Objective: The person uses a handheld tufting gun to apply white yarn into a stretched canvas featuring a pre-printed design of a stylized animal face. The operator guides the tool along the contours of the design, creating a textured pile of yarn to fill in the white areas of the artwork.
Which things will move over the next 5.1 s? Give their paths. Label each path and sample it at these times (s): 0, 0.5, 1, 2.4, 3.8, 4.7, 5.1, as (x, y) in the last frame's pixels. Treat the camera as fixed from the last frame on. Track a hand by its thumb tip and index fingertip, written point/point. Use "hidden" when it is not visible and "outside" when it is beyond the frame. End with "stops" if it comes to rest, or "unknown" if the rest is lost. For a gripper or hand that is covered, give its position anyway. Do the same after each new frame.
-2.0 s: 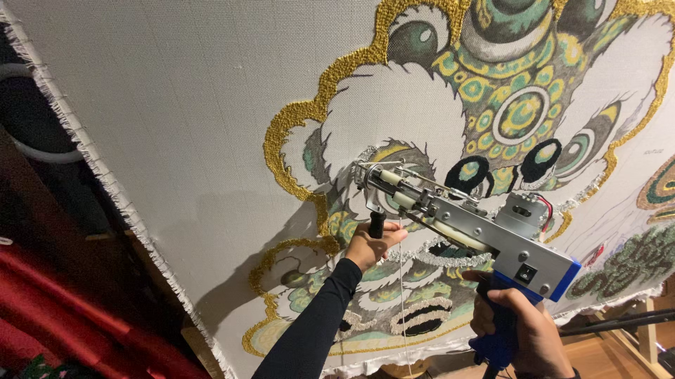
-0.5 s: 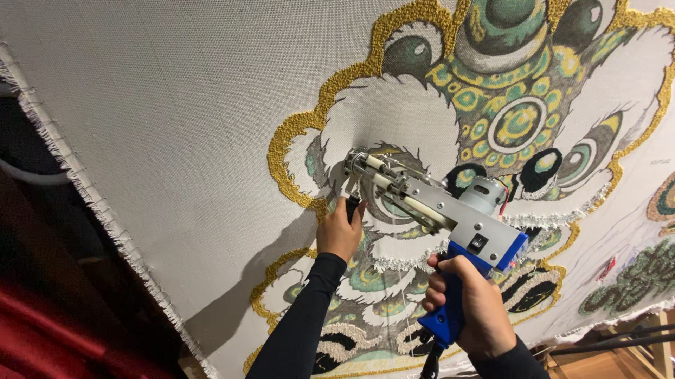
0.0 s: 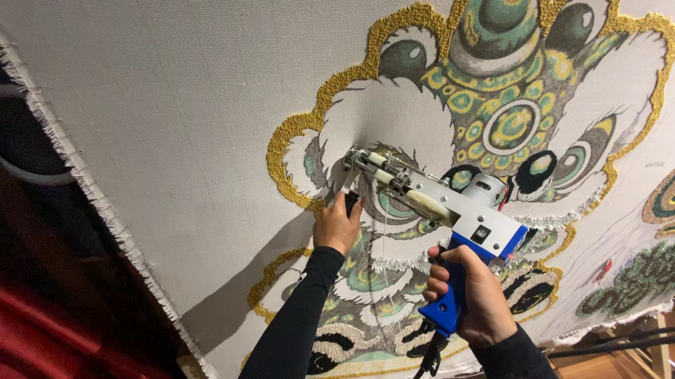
silver and blue tufting gun: (448, 205) (452, 202) (459, 206) (523, 229) (462, 199) (441, 205) (435, 203)
white yarn strand: (386, 263) (402, 253) (382, 257) (437, 287) (404, 268) (386, 269) (385, 277)
left hand: (360, 202)/(346, 198) (361, 196)/(343, 195) (368, 197)/(350, 198) (438, 226)/(438, 227) (405, 205)/(386, 206) (364, 188)/(374, 202) (376, 190)/(364, 200)
right hand: (446, 255)/(432, 254) (451, 247)/(435, 247) (463, 250)/(441, 246) (562, 298)/(520, 284) (504, 258)/(506, 220) (488, 254)/(482, 220) (495, 250)/(481, 200)

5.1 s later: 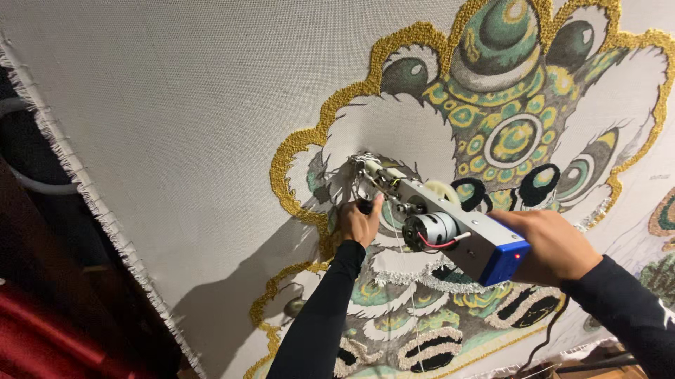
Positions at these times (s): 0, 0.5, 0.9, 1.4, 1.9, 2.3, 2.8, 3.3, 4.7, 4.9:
silver and blue tufting gun: (438, 216) (429, 222) (491, 206) (531, 216) (516, 215) (511, 215) (494, 208) (451, 202) (474, 206) (506, 209)
white yarn strand: (388, 290) (375, 284) (423, 304) (445, 302) (433, 297) (432, 296) (426, 291) (407, 271) (414, 289) (421, 294)
left hand: (379, 202)/(367, 211) (370, 203)/(362, 212) (404, 223)/(412, 223) (431, 237)/(444, 231) (435, 231)/(437, 234) (432, 230)/(432, 236) (424, 218)/(420, 224) (397, 196)/(390, 200) (400, 211)/(407, 203) (419, 213)/(427, 219)
right hand: (498, 264)/(483, 213) (491, 260)/(467, 213) (537, 262)/(536, 222) (578, 285)/(549, 256) (563, 281)/(535, 254) (558, 280)/(531, 254) (531, 267)/(520, 245) (494, 248)/(508, 234) (518, 261)/(518, 216) (548, 271)/(530, 236)

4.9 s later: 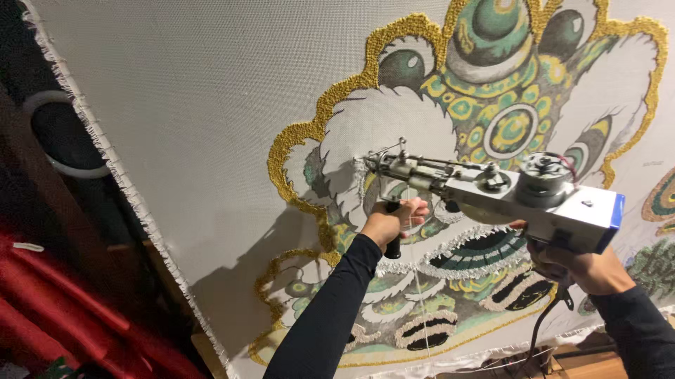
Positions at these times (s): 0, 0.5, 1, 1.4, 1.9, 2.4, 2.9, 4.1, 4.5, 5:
silver and blue tufting gun: (501, 198) (509, 205) (500, 206) (493, 200) (455, 186) (447, 186) (441, 189) (459, 229) (363, 238) (356, 261)
white yarn strand: (418, 279) (428, 281) (421, 284) (422, 278) (403, 262) (418, 259) (410, 260) (389, 310) (342, 313) (317, 338)
left hand: (417, 201)/(426, 208) (429, 213)/(432, 213) (428, 219)/(426, 222) (426, 213)/(418, 217) (394, 191)/(373, 203) (388, 186)/(366, 191) (385, 188)/(368, 202) (388, 243)/(393, 246) (313, 268)/(310, 265) (306, 286)/(306, 284)
right hand: (539, 257)/(523, 224) (550, 271)/(530, 242) (540, 264)/(524, 241) (525, 253)/(513, 237) (489, 233)/(486, 200) (483, 229)/(492, 220) (482, 234)/(494, 223) (521, 254)/(487, 250) (405, 177)/(409, 180) (374, 169)/(376, 172)

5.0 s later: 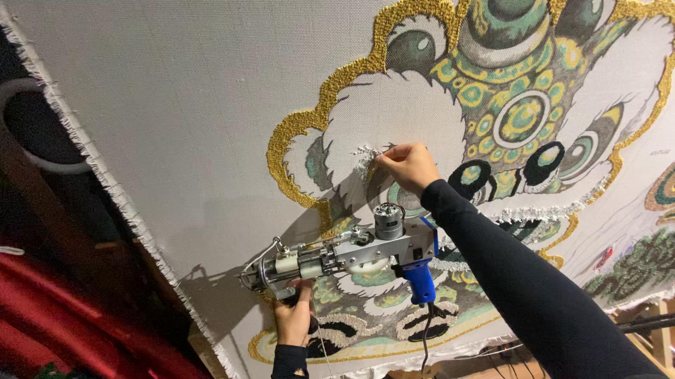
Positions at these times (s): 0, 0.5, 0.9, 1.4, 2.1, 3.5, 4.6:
silver and blue tufting gun: (359, 255) (370, 256) (369, 261) (366, 259) (368, 269) (305, 248) (354, 288)
white yarn strand: (320, 337) (339, 323) (330, 335) (336, 337) (339, 353) (477, 351) (616, 296)
left hand: (306, 283)/(307, 280) (320, 278)/(316, 279) (317, 282)/(317, 284) (316, 289)/(314, 289) (317, 294)/(315, 295) (267, 279)/(260, 281) (315, 308)/(314, 321)
right hand: (379, 159)/(380, 162) (385, 190)/(387, 189) (377, 159)/(378, 163) (382, 186)/(390, 187) (389, 201)/(396, 209) (670, 265)/(636, 281) (664, 127)/(624, 146)

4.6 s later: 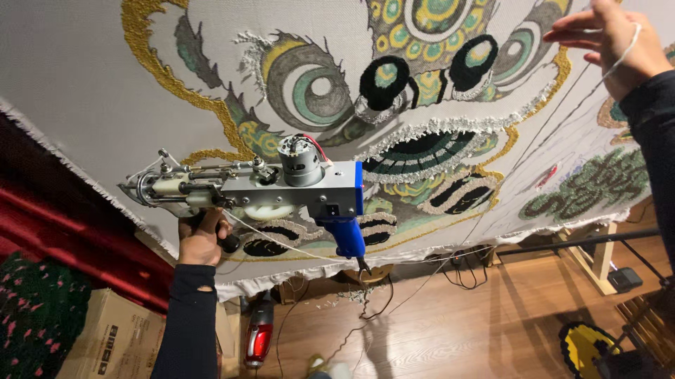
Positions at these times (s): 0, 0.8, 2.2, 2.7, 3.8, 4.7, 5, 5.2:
silver and blue tufting gun: (264, 194) (305, 192) (374, 165) (391, 179) (407, 157) (451, 160) (490, 177) (509, 189)
white yarn strand: (496, 200) (514, 169) (308, 235) (297, 244) (311, 225) (332, 229) (365, 252) (393, 263)
left hand: (218, 210)/(218, 222) (257, 220)/(264, 205) (311, 169)/(313, 172) (329, 179)/(327, 182) (337, 160)/(342, 163) (364, 171)/(366, 162) (391, 182)/(396, 161) (409, 186)/(413, 191)
right hand: outside/(557, 30) (586, 22)/(566, 42) (423, 214)/(422, 201) (415, 214)/(416, 216) (436, 194)/(437, 192) (500, 200)/(467, 211) (539, 218)/(500, 224) (587, 230)/(518, 232)

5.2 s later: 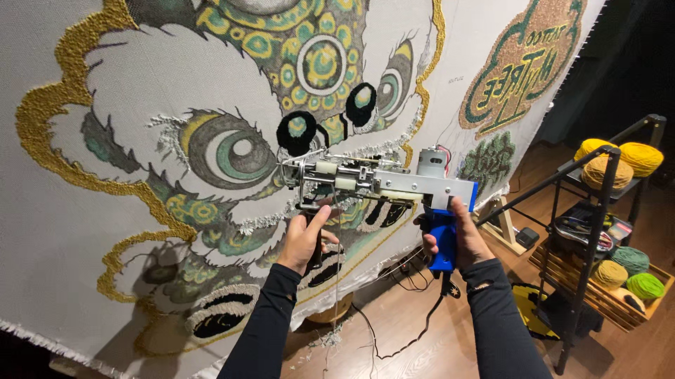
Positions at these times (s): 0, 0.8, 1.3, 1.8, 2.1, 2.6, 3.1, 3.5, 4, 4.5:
silver and blue tufting gun: (401, 184) (388, 196) (387, 199) (387, 202) (384, 202) (357, 189) (318, 184) (305, 188) (291, 186) (280, 180)
white yarn strand: (339, 279) (340, 291) (343, 293) (344, 295) (339, 293) (303, 284) (256, 280) (239, 282) (235, 278) (225, 276)
left hand: (328, 208)/(334, 212) (275, 213)/(323, 221) (280, 220)/(323, 224) (335, 238)/(333, 237) (333, 240)/(329, 241) (296, 222)/(295, 228) (251, 216)/(248, 213) (232, 211)/(236, 218) (224, 210)/(225, 209) (214, 202)/(215, 202)
right hand: (460, 195)/(422, 215) (474, 199)/(403, 219) (476, 206)/(405, 228) (445, 217)/(408, 241) (442, 214)/(406, 238) (410, 209)/(376, 233) (363, 210)/(339, 228) (337, 231)/(341, 256) (319, 236)/(315, 245) (302, 230)/(306, 247)

